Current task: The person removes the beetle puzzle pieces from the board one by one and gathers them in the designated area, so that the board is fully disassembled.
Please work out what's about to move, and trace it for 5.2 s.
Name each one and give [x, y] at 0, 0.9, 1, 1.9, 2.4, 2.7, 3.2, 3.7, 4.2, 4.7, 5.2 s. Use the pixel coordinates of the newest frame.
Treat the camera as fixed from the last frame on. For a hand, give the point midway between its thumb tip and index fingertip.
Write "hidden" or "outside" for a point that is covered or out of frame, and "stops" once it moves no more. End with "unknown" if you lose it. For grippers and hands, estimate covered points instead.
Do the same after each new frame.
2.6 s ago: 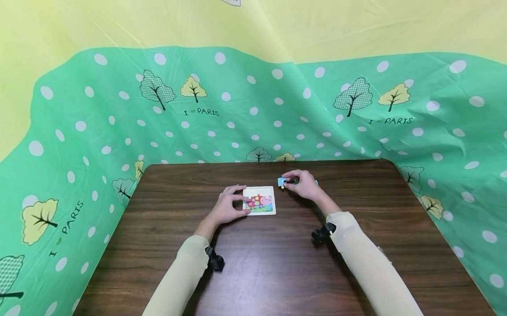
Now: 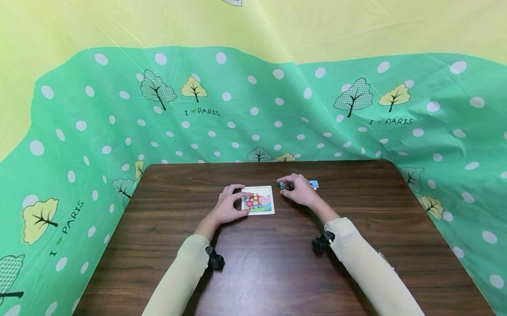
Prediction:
right hand: [287, 187] [272, 195] [270, 197] [267, 202] [268, 202] [267, 202] [268, 201] [269, 200] [270, 199] [271, 197] [279, 195]

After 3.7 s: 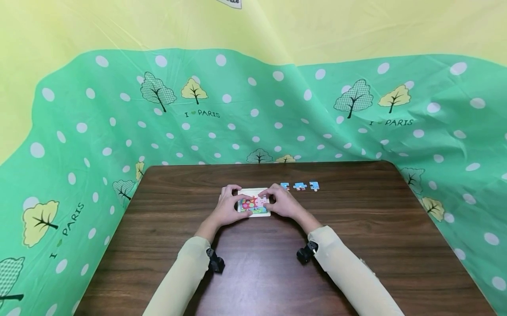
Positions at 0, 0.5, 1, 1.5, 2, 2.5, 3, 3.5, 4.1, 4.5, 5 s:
pink puzzle piece: [263, 201] [263, 200] [265, 197] [271, 195] [281, 193] [294, 190] [304, 190] [314, 193] [317, 198] stops
right hand: [269, 202] [270, 201] [272, 198] [279, 196] [290, 196] [303, 192] [314, 192] [324, 195] [327, 199] stops

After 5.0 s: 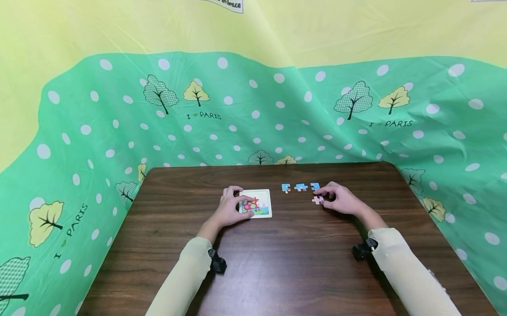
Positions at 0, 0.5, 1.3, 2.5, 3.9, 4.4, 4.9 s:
right hand: [327, 199] [324, 198] [308, 197] [277, 199] [266, 207] stops

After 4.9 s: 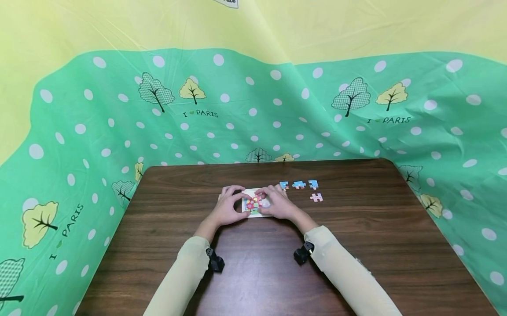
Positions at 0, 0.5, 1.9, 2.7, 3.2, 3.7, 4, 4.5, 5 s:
red and yellow puzzle piece: [257, 202] [257, 201] [259, 199] [267, 195] [274, 192] [281, 188] [287, 186] [298, 184] [304, 189]
right hand: [264, 203] [265, 202] [267, 200] [273, 197] [281, 192] [290, 188] [296, 186] [306, 183] [312, 189]

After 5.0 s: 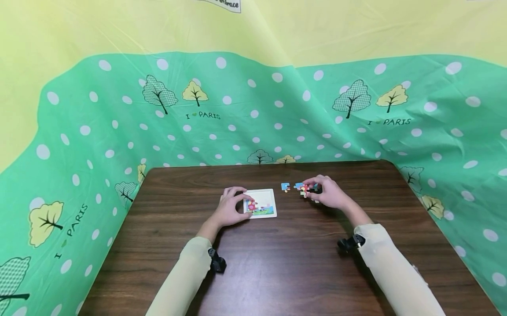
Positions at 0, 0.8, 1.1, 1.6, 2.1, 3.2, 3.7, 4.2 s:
right hand: [314, 190] [313, 197] [312, 198] [312, 197] [313, 197] [289, 196] [276, 197] [265, 200]

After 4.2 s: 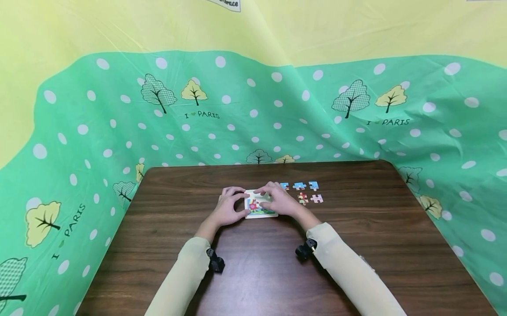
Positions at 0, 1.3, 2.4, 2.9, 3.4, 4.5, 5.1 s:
pale puzzle piece with red patch: [252, 203] [252, 203] [252, 203] [253, 203] [254, 203] [264, 200] [273, 195]
right hand: [264, 200] [258, 206] [261, 204] [261, 202] [262, 203] [270, 199] [282, 193]

